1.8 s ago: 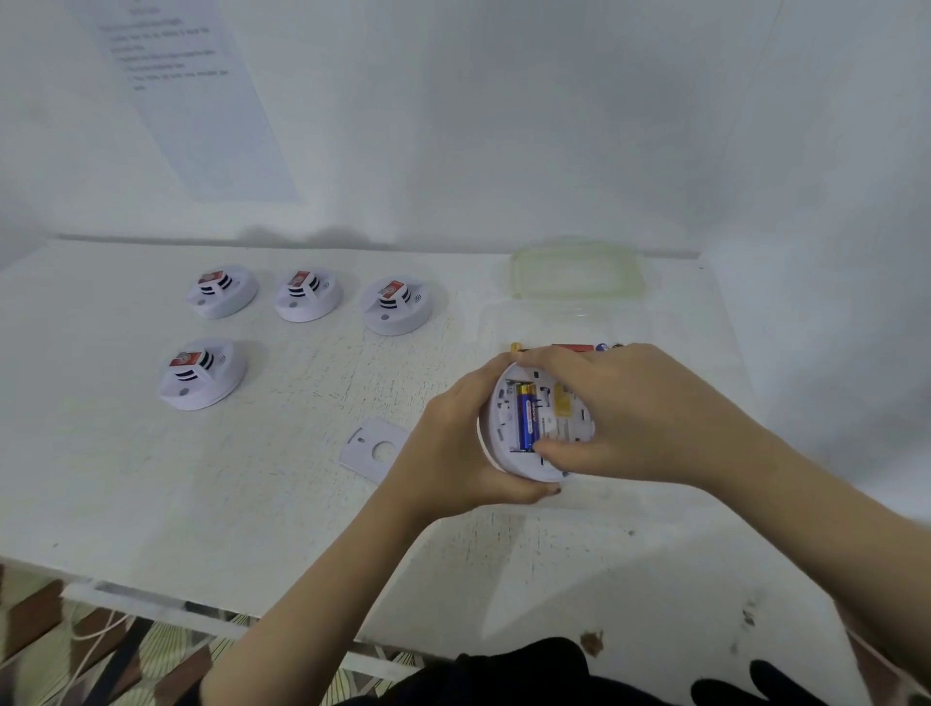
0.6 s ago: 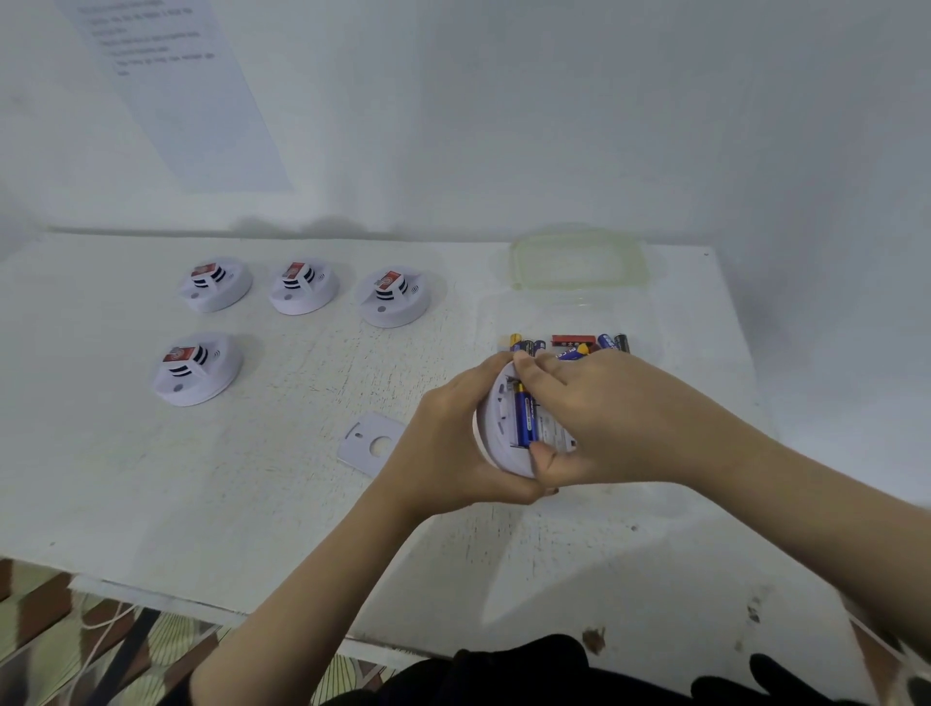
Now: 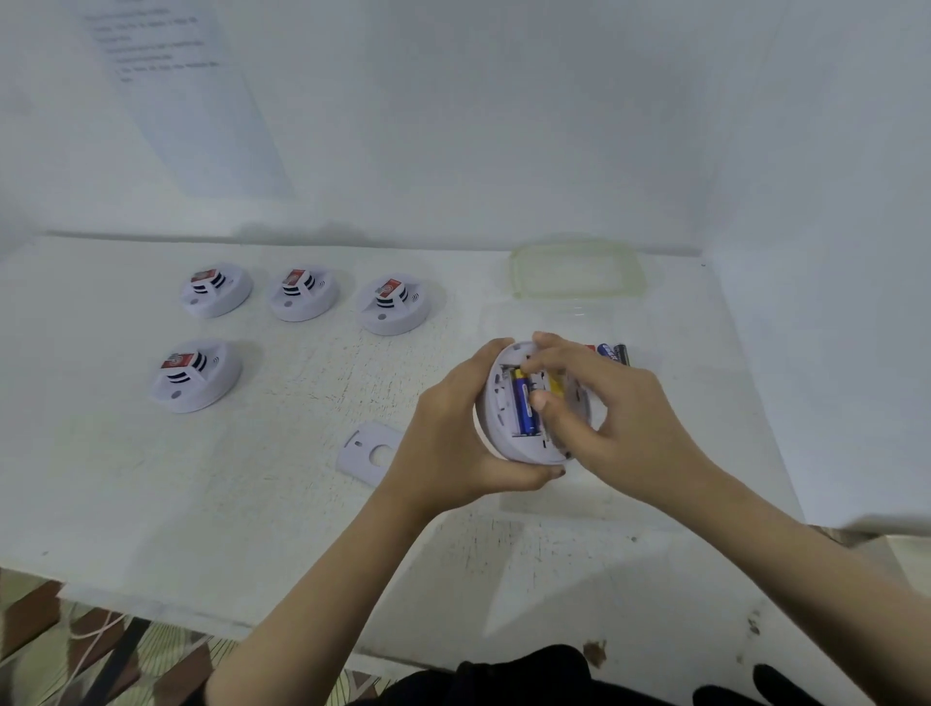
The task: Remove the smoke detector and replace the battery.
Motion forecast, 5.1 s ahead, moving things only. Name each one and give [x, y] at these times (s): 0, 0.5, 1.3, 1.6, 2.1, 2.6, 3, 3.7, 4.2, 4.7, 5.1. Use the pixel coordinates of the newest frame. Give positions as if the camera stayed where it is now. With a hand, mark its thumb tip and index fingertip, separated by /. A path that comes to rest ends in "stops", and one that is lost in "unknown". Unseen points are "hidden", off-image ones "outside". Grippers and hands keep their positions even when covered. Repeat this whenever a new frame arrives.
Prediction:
white round smoke detector: [529, 403] [541, 411] [538, 397] [516, 382] [439, 396] [425, 330] [422, 318] [397, 328] [353, 374] [325, 385] [323, 380]
blue and yellow AA battery: [524, 402] [540, 411] [544, 481] stops
blue and yellow AA battery: hidden hidden hidden hidden hidden hidden hidden [467, 309] [330, 356] [312, 382] [320, 380]
left hand: [564, 461]/[533, 346] [577, 451]/[546, 357] [571, 449]/[542, 352] [549, 441]/[502, 323] [457, 461]/[421, 338] [434, 388]/[408, 286] [432, 372]/[412, 282] [412, 386]/[384, 277] [358, 437]/[359, 319] [329, 446]/[349, 326] [332, 443]/[346, 319]
right hand: [534, 391]/[515, 360] [530, 390]/[541, 383] [550, 384]/[542, 345] [559, 374]/[553, 342] [499, 390]/[491, 369] [538, 339]/[528, 339] [518, 355]/[522, 362] [481, 303]/[466, 292] [336, 352]/[336, 333] [309, 366]/[327, 345] [325, 372]/[322, 347]

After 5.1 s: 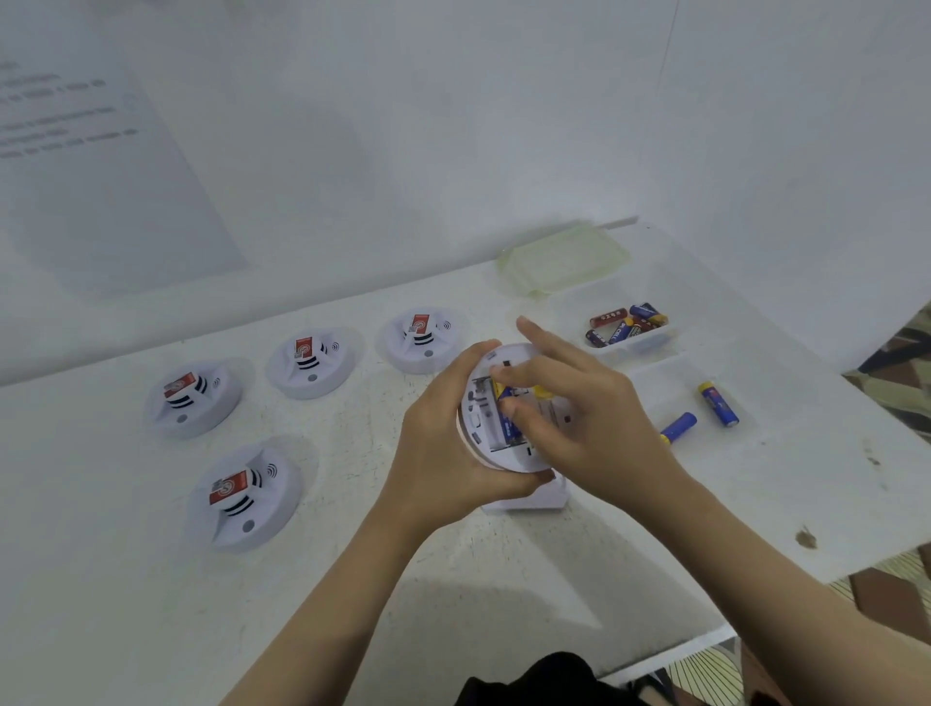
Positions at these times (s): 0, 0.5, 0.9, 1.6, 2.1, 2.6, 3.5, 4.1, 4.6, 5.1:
white round smoke detector: [511, 409] [519, 392] [526, 369] [517, 362] [508, 377] [504, 403] [472, 419] [411, 456] [439, 463] [441, 471]
white mounting plate with hole: [531, 492] [531, 492] [531, 492] [531, 492] [531, 492] [531, 492] [531, 492] [520, 479] [460, 458] [446, 467]
blue and yellow AA battery: [506, 410] [512, 394] [512, 372] [506, 367] [498, 373] [492, 404] [460, 423] [399, 461] hidden hidden
black AA battery: hidden hidden hidden [550, 299] [507, 396] [479, 412] [442, 431] [382, 469] hidden hidden
left hand: [556, 464]/[504, 341] [561, 447]/[509, 334] [556, 425]/[506, 322] [548, 414]/[500, 319] [543, 421]/[493, 334] [528, 455]/[482, 351] [516, 474]/[442, 362] [451, 511]/[394, 406] [473, 532]/[417, 407] [469, 542]/[417, 411]
right hand: [510, 400]/[490, 378] [529, 381]/[495, 364] [597, 337]/[618, 341] [566, 297]/[550, 306] [500, 405]/[500, 394] [489, 436]/[486, 340] [490, 392]/[500, 325] [512, 505]/[517, 451] [468, 499]/[436, 425] [452, 505]/[419, 432]

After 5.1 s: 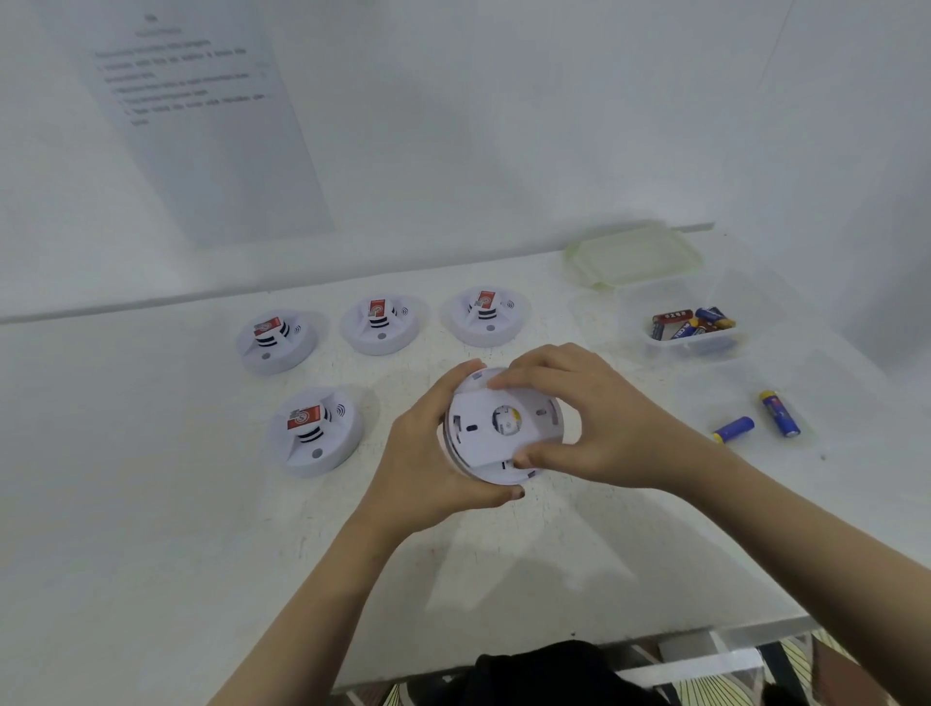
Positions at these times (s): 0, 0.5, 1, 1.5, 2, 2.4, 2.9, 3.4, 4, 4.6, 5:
white round smoke detector: [499, 426] [496, 434] [497, 435] [497, 439] [503, 437] [504, 438] [497, 439] [412, 416] [419, 425] [426, 434] [439, 431]
white mounting plate with hole: [506, 421] [503, 430] [505, 430] [505, 434] [512, 431] [511, 432] [513, 431] [526, 478] [526, 464] [531, 486] [551, 434]
blue and yellow AA battery: hidden hidden hidden hidden hidden hidden hidden [400, 418] [408, 427] [416, 434] [427, 434]
black AA battery: hidden hidden hidden hidden hidden hidden hidden [386, 424] [394, 431] [402, 438] [411, 438]
left hand: [517, 495]/[483, 370] [524, 494]/[497, 373] [529, 501]/[490, 376] [532, 501]/[489, 379] [528, 501]/[496, 376] [530, 502]/[496, 376] [526, 502]/[496, 381] [447, 460]/[390, 377] [455, 470]/[405, 383] [454, 489]/[415, 392] [466, 492]/[419, 390]
right hand: [510, 451]/[485, 386] [518, 461]/[484, 399] [490, 464]/[486, 397] [492, 464]/[502, 397] [493, 473]/[495, 400] [505, 472]/[489, 406] [516, 470]/[490, 403] [549, 481]/[487, 447] [511, 482]/[522, 428] [518, 535]/[562, 489] [540, 453]/[564, 423]

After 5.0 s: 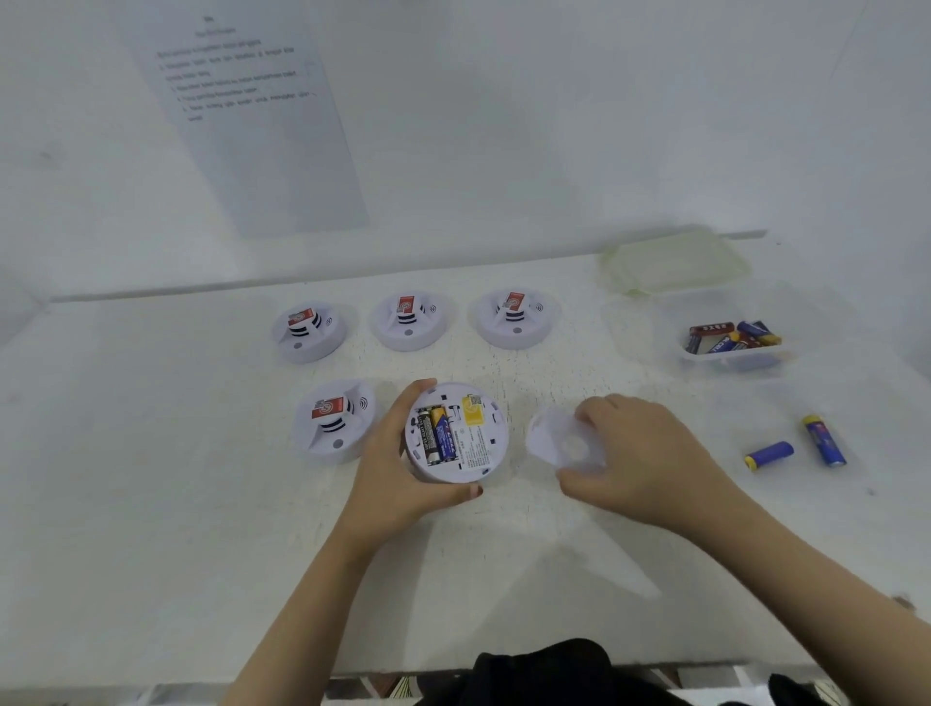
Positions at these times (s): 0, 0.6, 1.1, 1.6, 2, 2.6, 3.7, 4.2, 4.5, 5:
white round smoke detector: [455, 432] [501, 435] [518, 435] [530, 438] [525, 445] [518, 423] [510, 408] [515, 416] [504, 414] [505, 423]
white mounting plate with hole: [570, 444] [512, 432] [531, 430] [542, 433] [539, 439] [526, 417] hidden hidden hidden hidden
left hand: [478, 496]/[438, 389] [527, 488]/[482, 386] [540, 497]/[497, 385] [552, 502]/[510, 384] [546, 508]/[513, 392] [539, 485]/[509, 374] [528, 467]/[468, 376] [454, 395]/[473, 380] [481, 406]/[471, 381] [494, 465]/[475, 390]
right hand: [557, 462]/[585, 434] [523, 466]/[487, 401] [529, 471]/[492, 403] [535, 476]/[510, 405] [537, 477]/[493, 408] [540, 452]/[474, 394] [544, 411]/[539, 384] [520, 426]/[515, 389] [532, 407]/[523, 370] [516, 468]/[523, 384]

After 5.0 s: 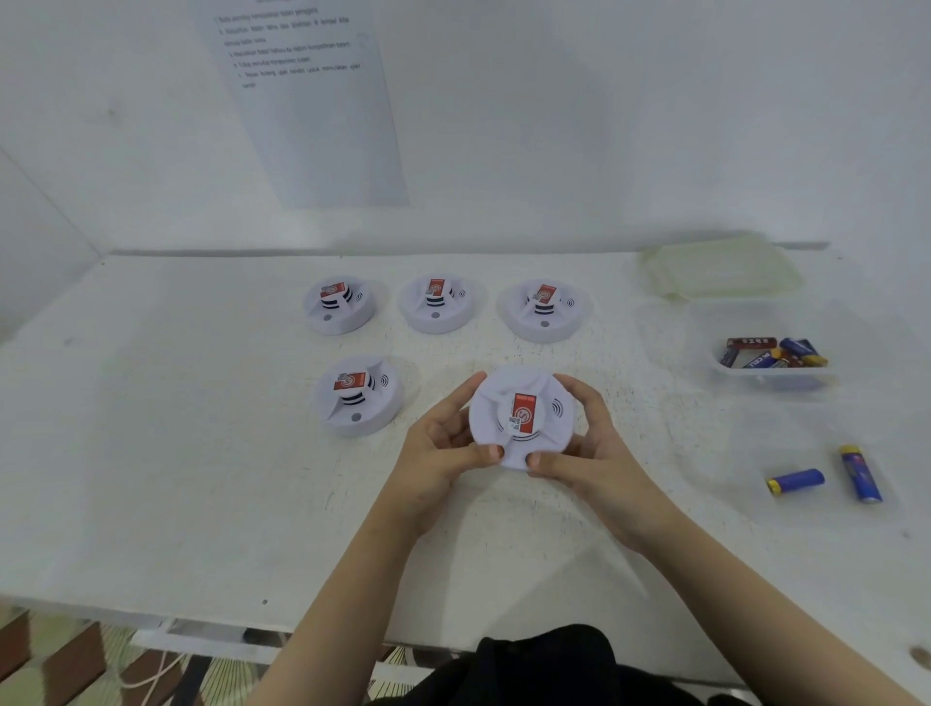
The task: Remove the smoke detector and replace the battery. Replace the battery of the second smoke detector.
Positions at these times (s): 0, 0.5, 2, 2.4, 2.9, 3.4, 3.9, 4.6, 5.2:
white round smoke detector: [521, 416] [520, 419] [521, 423] [520, 423] [520, 423] [518, 423] [520, 411] [531, 396] [539, 393]
left hand: [505, 457]/[494, 381] [505, 458]/[495, 383] [502, 462]/[492, 386] [502, 460]/[493, 387] [502, 459]/[493, 387] [501, 460]/[492, 387] [515, 465]/[511, 382] [531, 443]/[508, 362] [382, 421]/[365, 376]
right hand: [527, 463]/[543, 380] [526, 464]/[544, 385] [526, 466]/[547, 390] [524, 468]/[543, 390] [549, 424]/[545, 387] [545, 433]/[545, 391] [530, 463]/[540, 381] [537, 439]/[549, 369] [433, 421]/[425, 362]

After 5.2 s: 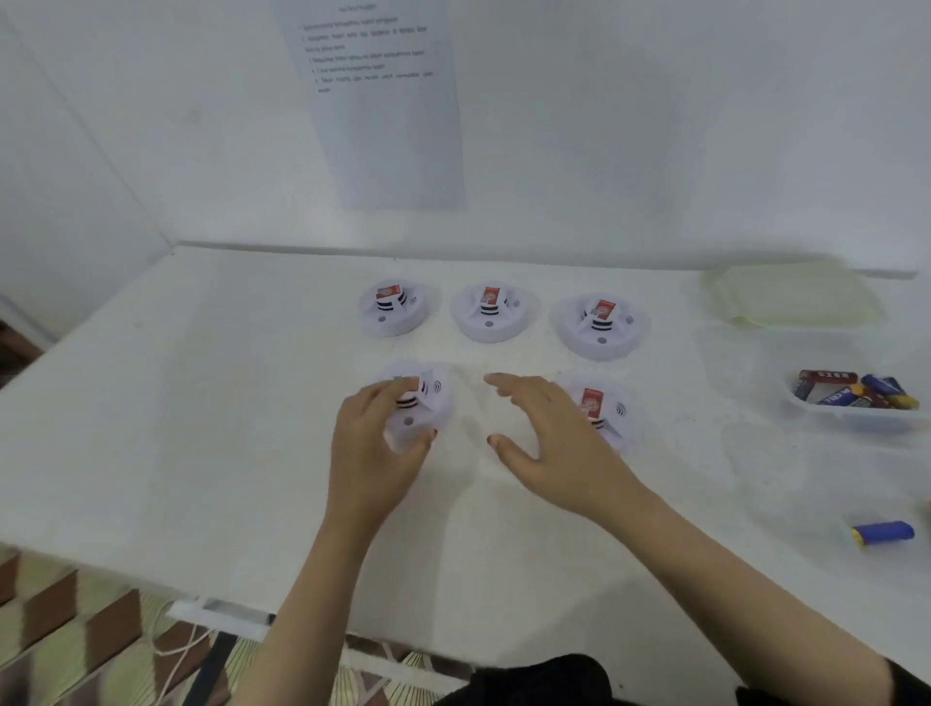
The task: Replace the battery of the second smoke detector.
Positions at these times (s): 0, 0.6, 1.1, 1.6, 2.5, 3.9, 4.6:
white round smoke detector: [412, 402] [403, 398] [444, 370] [485, 409] [610, 424] [527, 425] [815, 440]
white mounting plate with hole: hidden hidden [467, 370] [493, 403] [610, 418] [597, 542] [597, 542]
left hand: [435, 428]/[419, 382] [402, 432]/[390, 386] [433, 405]/[442, 380] [486, 477]/[479, 352] [593, 489]/[608, 379] [548, 487]/[518, 382] [817, 531]/[771, 352]
right hand: [488, 433]/[483, 372] [414, 436]/[420, 386] [427, 403]/[467, 325] [467, 449]/[485, 351] [599, 453]/[582, 373] [601, 531]/[591, 474] [840, 517]/[844, 376]

